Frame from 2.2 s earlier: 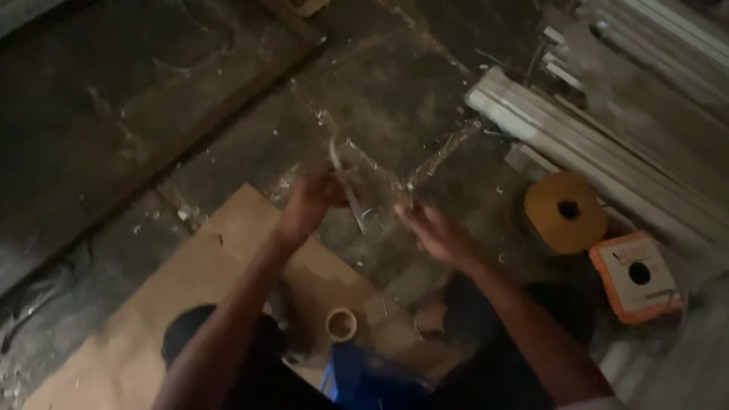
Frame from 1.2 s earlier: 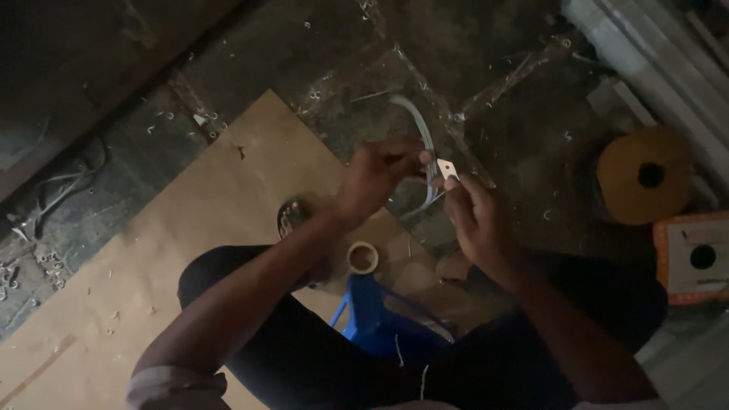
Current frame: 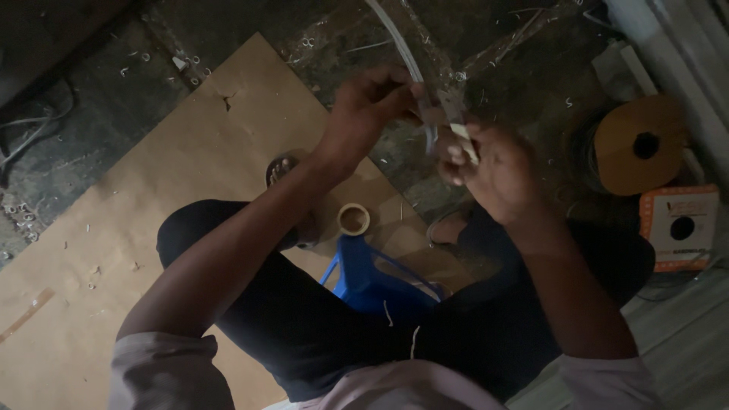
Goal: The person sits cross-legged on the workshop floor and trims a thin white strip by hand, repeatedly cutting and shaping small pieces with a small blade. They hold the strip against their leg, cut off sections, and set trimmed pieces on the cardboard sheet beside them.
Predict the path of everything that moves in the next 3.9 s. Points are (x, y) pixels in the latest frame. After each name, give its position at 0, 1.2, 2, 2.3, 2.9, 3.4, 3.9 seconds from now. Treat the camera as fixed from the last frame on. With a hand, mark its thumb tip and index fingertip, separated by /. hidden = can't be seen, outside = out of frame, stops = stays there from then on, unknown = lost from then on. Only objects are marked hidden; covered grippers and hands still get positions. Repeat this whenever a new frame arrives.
thin white flexible strip: (416, 77) (433, 76) (408, 45) (409, 48) (382, 21) (381, 26) (385, 15)
small blade with taped handle: (458, 128) (457, 112) (428, 112) (431, 94) (416, 114) (424, 95) (414, 85)
left hand: (413, 88)/(423, 88) (418, 74)/(430, 71) (414, 68)/(406, 40) (412, 69)/(410, 62) (392, 34)/(388, 38) (381, 29)/(378, 35) (382, 43)/(377, 28)
right hand: (473, 120)/(462, 144) (450, 120)/(455, 123) (433, 125)/(434, 107) (433, 123)/(433, 107) (415, 124)/(418, 113) (426, 103)/(428, 93) (413, 103)/(413, 90)

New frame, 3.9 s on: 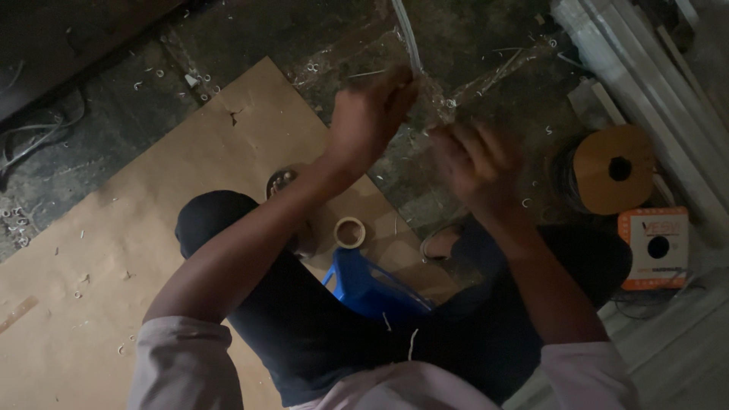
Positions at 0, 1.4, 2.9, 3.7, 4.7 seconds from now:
thin white flexible strip: (416, 66) (444, 80) (453, 107) (453, 130) (459, 141)
small blade with taped handle: (437, 123) (452, 119) (490, 97) (476, 121) (472, 142)
left hand: (412, 88)/(408, 76) (429, 118)/(434, 100) (441, 124)/(438, 112) (441, 140)/(442, 121) (458, 149)/(463, 137)
right hand: (436, 138)/(437, 128) (450, 140)/(454, 126) (488, 114)/(482, 110) (477, 120)/(462, 138) (482, 131)/(467, 155)

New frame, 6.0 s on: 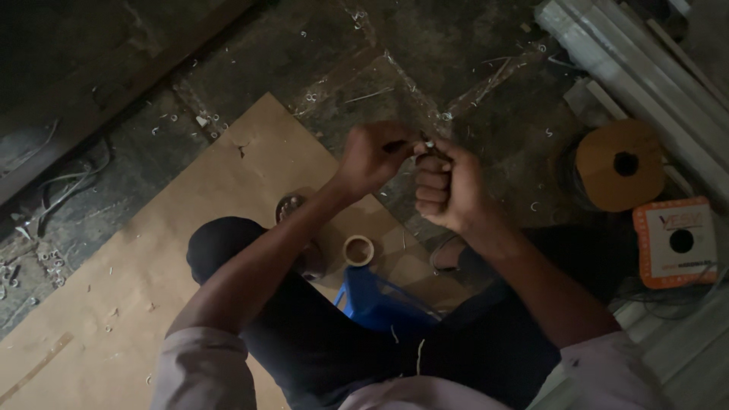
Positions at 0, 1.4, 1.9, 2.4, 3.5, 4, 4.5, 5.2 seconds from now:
thin white flexible strip: (415, 146) hidden (394, 138) (409, 148) (390, 162) (388, 162) (390, 161) hidden
small blade with taped handle: (428, 143) (442, 176) (429, 159) (422, 145) (423, 160) stops
right hand: (440, 142)/(439, 162) (432, 184)/(432, 174) (426, 168)/(422, 169) (421, 159)/(427, 145) (420, 170)/(431, 161) stops

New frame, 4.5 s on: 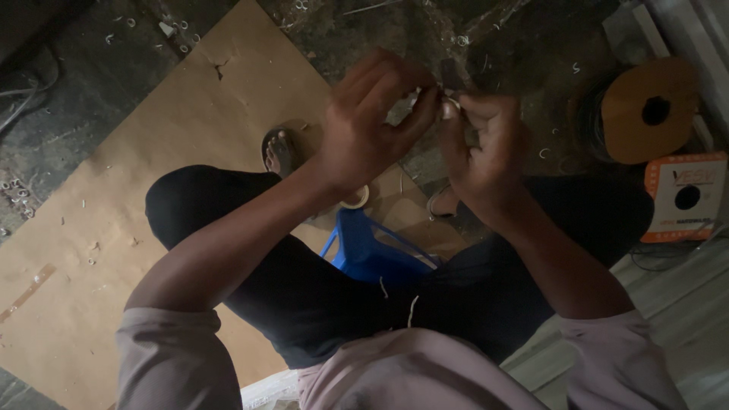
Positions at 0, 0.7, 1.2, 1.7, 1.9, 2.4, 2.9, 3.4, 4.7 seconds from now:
thin white flexible strip: (412, 98) hidden hidden hidden hidden hidden hidden hidden (449, 229)
small blade with taped handle: (450, 100) (454, 103) (448, 108) (445, 107) (444, 107) (450, 124) (451, 124) (453, 113) (492, 199)
left hand: (435, 90)/(428, 86) (438, 102)/(426, 86) (436, 105)/(423, 90) (427, 97)/(422, 84) (418, 97)/(418, 87) (423, 98)/(415, 101) (425, 98)/(419, 94) (423, 106)/(417, 104) (450, 221)/(447, 223)
right hand: (446, 110)/(461, 100) (446, 116)/(459, 106) (440, 118)/(453, 113) (433, 117)/(448, 115) (433, 118)/(447, 116) (436, 122)/(450, 118) (435, 120)/(450, 120) (442, 121)/(454, 112) (471, 229)/(468, 211)

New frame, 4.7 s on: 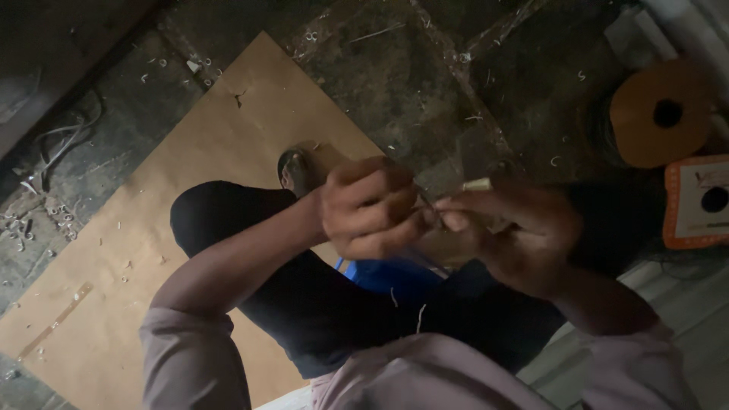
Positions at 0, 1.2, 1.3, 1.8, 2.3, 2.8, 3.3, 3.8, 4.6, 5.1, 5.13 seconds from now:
thin white flexible strip: (431, 214) (456, 158) (451, 153) (428, 128) (430, 119) (430, 120) (402, 113) (431, 132) (405, 122) (421, 132) (421, 132)
small blade with taped handle: (469, 186) (511, 99) (506, 104) (483, 127) (448, 142) (446, 145) (461, 127) (444, 153) (433, 125) (437, 154) (436, 154)
left hand: (430, 206)/(425, 206) (449, 168)/(445, 165) (432, 174)/(427, 171) (415, 134)/(420, 137) (430, 127)/(429, 132) (427, 126)/(428, 130) (395, 114)/(401, 123) (425, 133)/(428, 135) (393, 127)/(397, 140) (411, 134)/(416, 144) (411, 132)/(416, 141)
right hand: (453, 215)/(449, 198) (500, 140)/(504, 134) (558, 98)/(559, 89) (486, 152)/(517, 107) (440, 152)/(453, 146) (436, 157)/(448, 152) (445, 141)/(461, 128) (431, 161)/(446, 160) (413, 144)/(436, 125) (426, 162)/(446, 152) (425, 163)/(444, 155)

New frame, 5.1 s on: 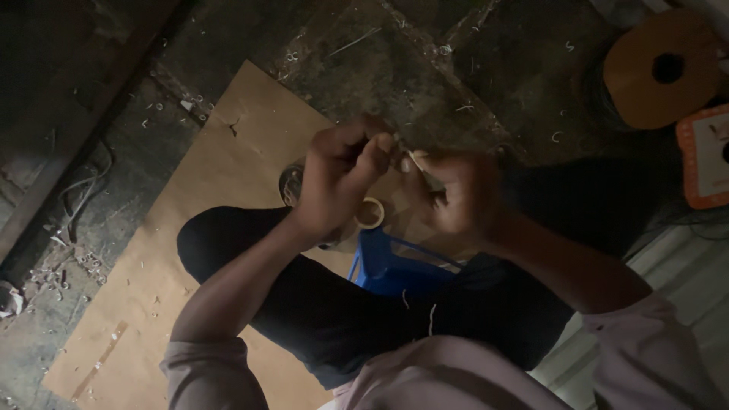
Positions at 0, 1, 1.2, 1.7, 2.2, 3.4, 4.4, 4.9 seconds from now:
thin white flexible strip: (395, 139) (375, 150) (373, 137) (389, 149) (368, 156) (373, 116) (386, 130) (378, 131)
small blade with taped handle: (413, 158) (403, 133) (415, 160) (408, 171) (412, 143) (402, 160) (411, 156) hidden
left hand: (384, 141)/(393, 149) (363, 144)/(365, 158) (365, 137)/(365, 151) (387, 149)/(383, 148) (361, 155)/(361, 155) (365, 129)/(377, 119) (382, 160)/(387, 149) (383, 159)/(381, 161)
right hand: (405, 169)/(420, 159) (399, 139)/(409, 143) (404, 171)/(414, 177) (401, 182)/(413, 177) (402, 164)/(413, 147) (401, 177)/(396, 177) (403, 162)/(388, 148) (393, 168)/(384, 159)

